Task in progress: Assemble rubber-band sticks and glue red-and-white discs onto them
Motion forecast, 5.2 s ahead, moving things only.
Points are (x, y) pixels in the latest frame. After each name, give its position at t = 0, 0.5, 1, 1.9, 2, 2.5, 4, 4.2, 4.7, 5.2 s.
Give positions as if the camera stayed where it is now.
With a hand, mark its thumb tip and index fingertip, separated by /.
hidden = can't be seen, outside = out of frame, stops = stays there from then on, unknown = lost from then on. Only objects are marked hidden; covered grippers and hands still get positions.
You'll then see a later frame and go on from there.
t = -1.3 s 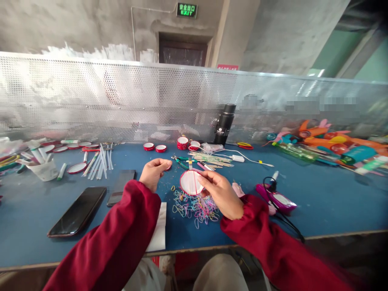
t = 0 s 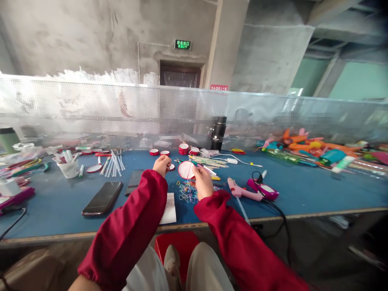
left hand: (173, 159)/(167, 161) (176, 153)/(173, 160) (183, 161)/(181, 161) (183, 163)/(181, 164) (181, 162)/(179, 162) (169, 156)/(168, 163) (173, 152)/(173, 153) (180, 160)/(179, 164) (166, 151)/(163, 156) (175, 155)/(174, 156)
right hand: (192, 165)/(192, 171) (191, 167)/(190, 171) (190, 168)/(188, 171) (191, 168)/(189, 171) (193, 167)/(191, 169) (197, 167)/(196, 169) (196, 167)/(196, 169) (196, 168)/(195, 170) (200, 166)/(198, 168) (199, 167)/(199, 168)

